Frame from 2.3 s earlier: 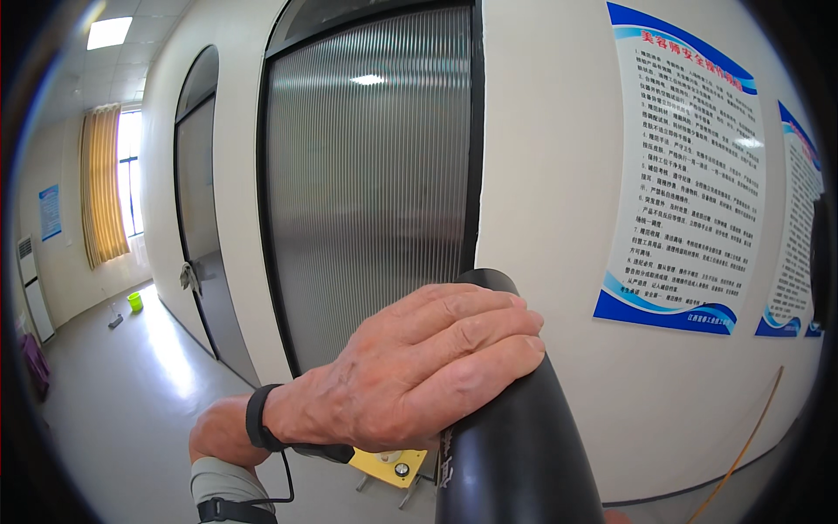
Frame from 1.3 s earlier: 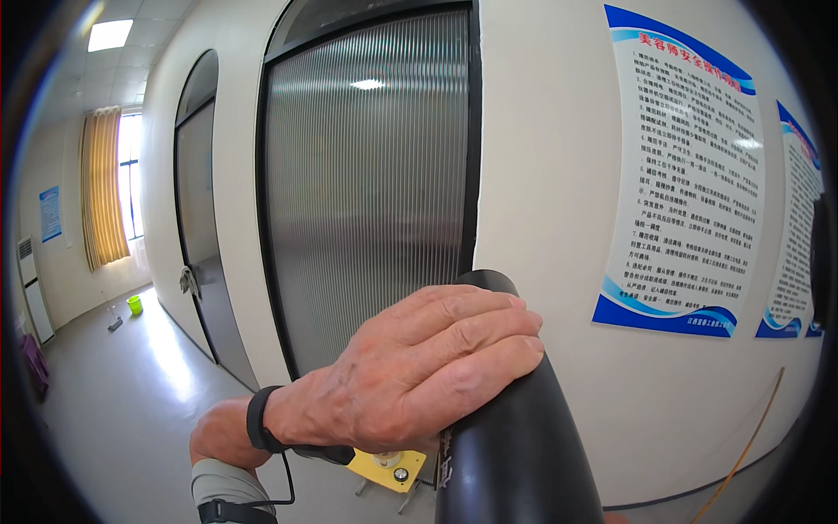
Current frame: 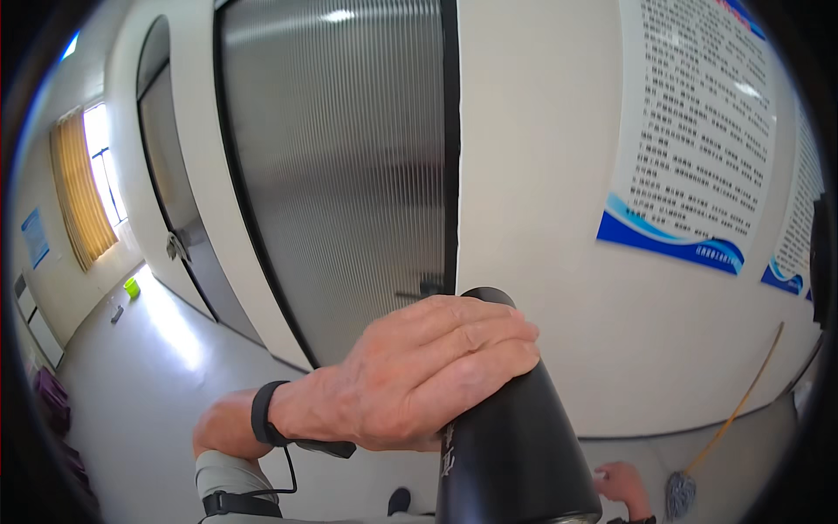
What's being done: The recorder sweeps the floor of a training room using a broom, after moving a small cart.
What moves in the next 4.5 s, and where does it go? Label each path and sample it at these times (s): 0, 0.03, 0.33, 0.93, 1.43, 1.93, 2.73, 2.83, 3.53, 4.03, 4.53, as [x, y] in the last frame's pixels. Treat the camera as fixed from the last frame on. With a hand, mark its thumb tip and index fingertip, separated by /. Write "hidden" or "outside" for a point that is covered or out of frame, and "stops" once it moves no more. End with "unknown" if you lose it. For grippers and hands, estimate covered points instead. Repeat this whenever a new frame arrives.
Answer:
black steel thermos: [511, 426] [508, 428] [485, 435] [354, 377] [398, 388] [438, 401] [456, 401] [457, 402] [443, 402] [439, 394] hidden
red broom: [598, 479] [598, 479] [588, 495] [538, 491] [529, 492] [546, 495] hidden hidden hidden hidden hidden
left hand: [506, 370]/[520, 338] [504, 378]/[517, 347] [471, 399]/[488, 367] [376, 395]/[382, 345] [411, 388]/[413, 332] [432, 379]/[432, 335] [450, 358]/[454, 329] [451, 359]/[455, 328] [436, 343]/[443, 309] [428, 326]/[434, 284] unknown
right hand: [592, 480]/[598, 471] [593, 482]/[599, 471] [590, 486]/[600, 475] [586, 496]/[597, 485] [588, 492]/[598, 481] [591, 488]/[600, 477] [592, 481]/[598, 471] stops

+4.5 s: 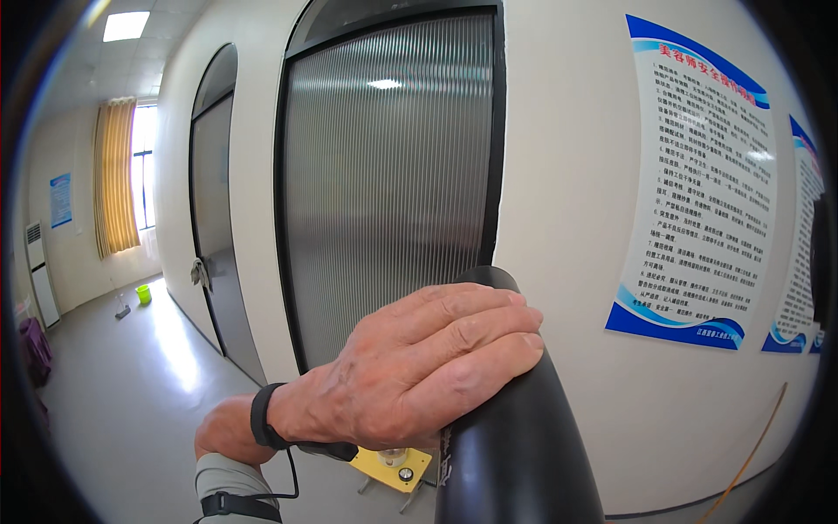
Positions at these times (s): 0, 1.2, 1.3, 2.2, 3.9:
black steel thermos: hidden [510, 423] [511, 423] [519, 423] [530, 423]

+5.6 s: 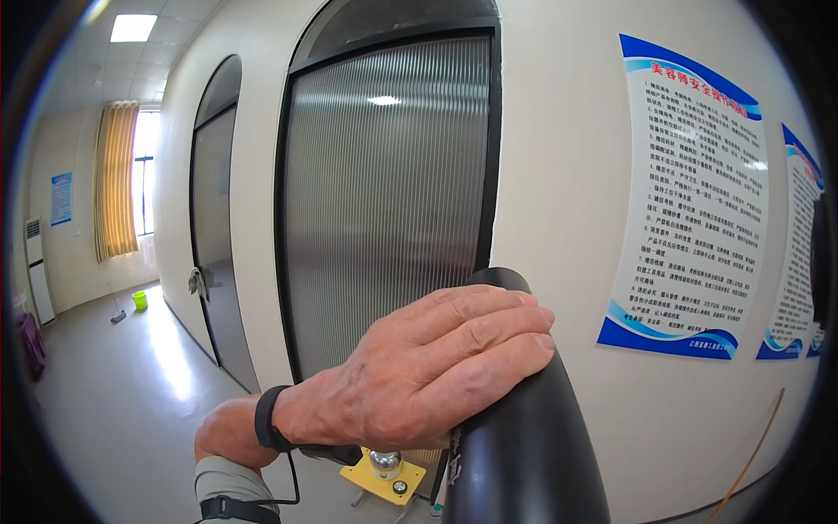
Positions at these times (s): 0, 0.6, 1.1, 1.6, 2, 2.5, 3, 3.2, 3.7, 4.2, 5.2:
black steel thermos: [521, 419] [522, 423] [526, 421] [528, 424] [530, 427] [532, 433] [527, 433] [524, 433] [528, 436] [520, 436] [505, 434]

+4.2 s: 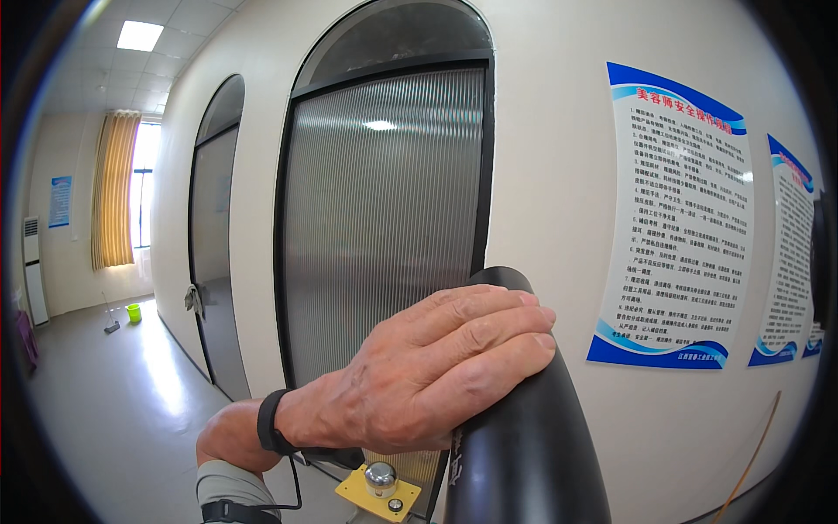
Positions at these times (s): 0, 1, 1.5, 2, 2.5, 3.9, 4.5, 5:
black steel thermos: [509, 422] [497, 424] [411, 460] [336, 477] [341, 473] [355, 475] stops

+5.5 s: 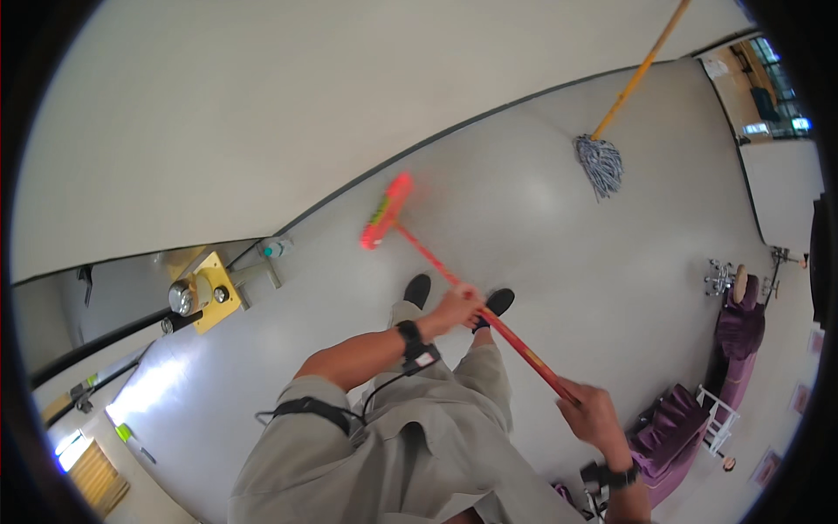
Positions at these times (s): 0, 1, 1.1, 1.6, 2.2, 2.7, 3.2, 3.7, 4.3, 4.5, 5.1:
red broom: [458, 284] [582, 225] [574, 208] [620, 293] [615, 198] [648, 288] [653, 322] [666, 369] [587, 431] [541, 417] [412, 368]
left hand: [480, 296]/[477, 292] [577, 243]/[573, 243] [565, 222]/[562, 223] [615, 318]/[610, 318] [599, 205]/[596, 207] [626, 318]/[620, 317] [621, 332]/[623, 329] [635, 360]/[637, 365] [633, 415]/[637, 411] [617, 411]/[619, 406] [500, 379]/[493, 380]
right hand: [562, 397]/[559, 374] [639, 325]/[638, 309] [623, 302]/[623, 288] [656, 396]/[659, 381] [647, 273]/[647, 259] [671, 380]/[667, 373] [640, 362]/[634, 355] [658, 387]/[652, 389] [585, 421]/[589, 401] [533, 402]/[535, 395] [403, 347]/[404, 344]

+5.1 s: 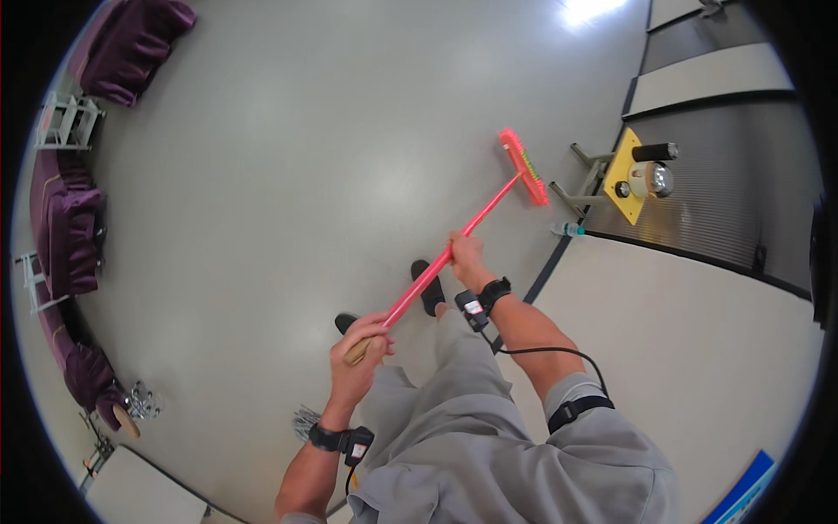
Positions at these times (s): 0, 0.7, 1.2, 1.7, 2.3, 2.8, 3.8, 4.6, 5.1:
red broom: [454, 245] [336, 301] [209, 415] [347, 361] [376, 370] [235, 444] [275, 312] [145, 376] [163, 306]
left hand: [382, 335]/[387, 327] [264, 371]/[277, 377] [180, 509]/[197, 514] [298, 435]/[303, 435] [330, 434]/[335, 429] [205, 497]/[214, 503] [205, 382]/[214, 379] [117, 424]/[128, 432] [133, 384]/[141, 386]
right hand: [450, 231]/[451, 235] [355, 277]/[359, 283] [215, 414]/[222, 420] [373, 323]/[379, 326] [398, 331]/[404, 338] [251, 423]/[254, 426] [308, 274]/[314, 277] [169, 373]/[174, 375] [191, 285]/[198, 290]

